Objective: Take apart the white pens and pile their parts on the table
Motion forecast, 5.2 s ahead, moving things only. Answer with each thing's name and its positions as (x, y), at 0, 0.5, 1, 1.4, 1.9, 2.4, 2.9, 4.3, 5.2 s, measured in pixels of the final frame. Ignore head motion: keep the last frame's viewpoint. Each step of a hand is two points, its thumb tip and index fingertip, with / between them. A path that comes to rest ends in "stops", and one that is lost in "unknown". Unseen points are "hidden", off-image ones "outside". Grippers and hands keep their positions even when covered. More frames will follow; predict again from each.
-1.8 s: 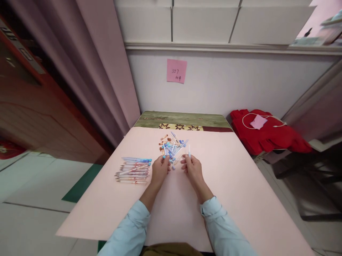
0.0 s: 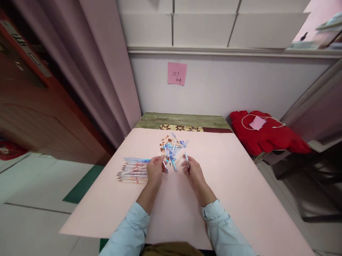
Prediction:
white pen barrel with pale blue grip: (187, 160) (181, 158) (179, 163) (176, 165) (178, 165) (178, 165) hidden hidden hidden
white pen with light blue grip: (138, 160) (138, 160) (138, 160) (138, 160) (141, 162) (143, 149) (178, 163) (172, 170) (174, 169)
left hand: (164, 154)/(163, 158) (169, 155)/(167, 156) (155, 154)/(155, 153) (139, 162)/(144, 161) (139, 160)/(143, 160) (149, 151)/(150, 149) (180, 156)/(183, 158) (178, 166)/(180, 172) (171, 158)/(173, 160)
right hand: (186, 160)/(183, 158) (183, 159)/(183, 160) (183, 164)/(183, 161) (184, 163)/(183, 165) (185, 163)/(183, 165) (187, 159)/(186, 159) (179, 167)/(178, 176) (179, 170)/(177, 176) (175, 169)/(179, 174)

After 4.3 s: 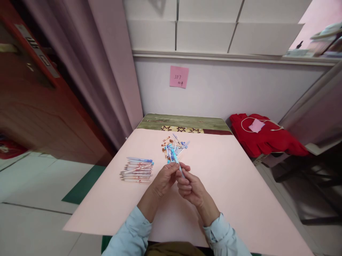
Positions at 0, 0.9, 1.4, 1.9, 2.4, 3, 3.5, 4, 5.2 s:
white pen with light blue grip: (178, 165) (179, 166) (183, 164) (174, 189) (168, 200) (191, 147) (186, 139) (182, 147) (186, 144)
turquoise pen top: hidden (165, 151) (158, 153) (154, 152) (154, 152) (159, 146) (171, 148) (165, 147) (177, 152)
left hand: (180, 165)/(183, 170) (174, 157)/(175, 159) (165, 156)/(167, 157) (162, 155)/(163, 159) (162, 155)/(162, 159) (168, 148)/(168, 151) (177, 150)/(179, 150) (168, 147)/(170, 148) (180, 153)/(182, 157)
right hand: (182, 168)/(180, 175) (178, 168)/(181, 173) (185, 164)/(184, 166) (175, 199)/(174, 194) (180, 202)/(177, 202) (186, 150)/(184, 154) (181, 149)/(179, 156) (178, 155)/(177, 159) (183, 151)/(180, 153)

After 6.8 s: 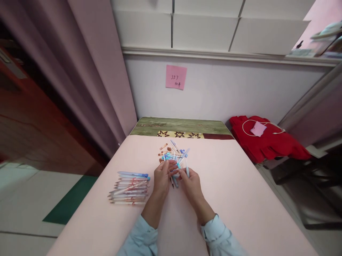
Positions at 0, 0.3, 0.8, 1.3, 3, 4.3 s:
white pen with light blue grip: (187, 168) (194, 165) (192, 165) (188, 169) (187, 162) (187, 164)
turquoise pen top: (165, 159) (160, 162) (164, 171) (163, 173) hidden hidden
left hand: (169, 160)/(173, 162) (163, 164)/(164, 169) (162, 173)/(163, 175) (165, 174)/(166, 171) (168, 165)/(167, 160) (164, 172)/(162, 175)
right hand: (180, 170)/(179, 175) (189, 167)/(187, 167) (187, 169)/(185, 169) (183, 171)/(181, 169) (188, 165)/(187, 168) (192, 170)/(191, 167)

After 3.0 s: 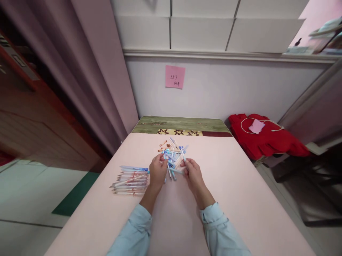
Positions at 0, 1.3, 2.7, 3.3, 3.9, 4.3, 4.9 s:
white pen with light blue grip: (184, 156) (185, 159) (175, 163) (175, 163) (176, 163) (176, 163) hidden
white pen with lavender grip: (135, 168) (135, 168) (135, 168) (135, 168) (139, 169) (151, 150) (178, 161)
left hand: (167, 160)/(166, 155) (162, 166)/(161, 169) (169, 168)/(166, 162) (163, 164)/(162, 156) (134, 168)/(137, 171) (148, 156)/(150, 154) (173, 152)/(180, 154)
right hand: (185, 160)/(184, 162) (189, 164)/(188, 162) (176, 166)/(176, 162) (180, 163)/(180, 161) (185, 166)/(184, 166) (187, 163)/(186, 163) (184, 169)/(178, 178)

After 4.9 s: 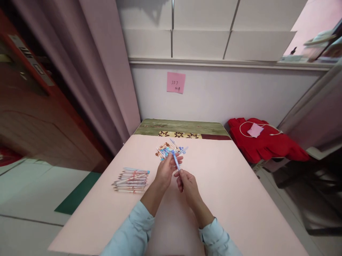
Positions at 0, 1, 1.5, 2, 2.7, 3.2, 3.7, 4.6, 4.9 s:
white pen with lavender grip: (176, 161) (178, 176) (178, 176) (177, 177) (180, 161) (171, 160) (171, 162) (172, 161) (178, 165)
left hand: (172, 152)/(178, 155) (175, 167)/(181, 169) (176, 168)/(184, 171) (176, 166)/(179, 168) (179, 153)/(180, 155) (168, 153)/(172, 158) (169, 155)/(173, 159) (167, 152)/(170, 156) (162, 150)/(165, 153)
right hand: (182, 169)/(176, 177) (179, 172)/(171, 178) (178, 172)/(175, 177) (180, 169)/(172, 179) (183, 159)/(179, 168) (170, 164)/(171, 165) (171, 166)/(173, 170) (174, 166)/(175, 171) (177, 165)/(177, 170)

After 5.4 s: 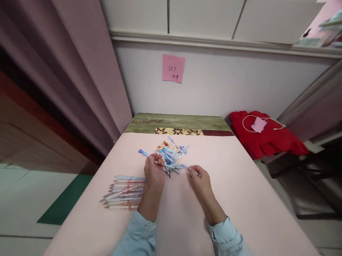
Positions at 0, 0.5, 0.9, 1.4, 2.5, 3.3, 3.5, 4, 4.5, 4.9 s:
periwinkle blue pen top: (144, 153) (153, 153) (157, 151) (162, 151) (182, 159) (174, 168) (174, 168) (176, 165) (177, 166) (179, 168)
thin white ink refill: (166, 168) (174, 171) (175, 167) (186, 162) hidden (186, 167) (186, 167) (186, 167) (186, 167) hidden
left hand: (153, 154)/(155, 156) (162, 154)/(164, 158) (164, 155)/(167, 157) (167, 155)/(171, 155) (186, 163)/(190, 163) (171, 157)/(175, 166) (171, 157)/(177, 166) (174, 159)/(177, 164) (173, 158)/(177, 161) (173, 159)/(172, 164)
right hand: (189, 169)/(188, 172) (188, 167)/(187, 163) (181, 172)/(180, 172) (192, 166)/(191, 167) (189, 165)/(184, 176) (177, 177)/(172, 183) (178, 176)/(173, 183) (177, 176)/(176, 179) (179, 173)/(175, 179) (185, 171)/(183, 170)

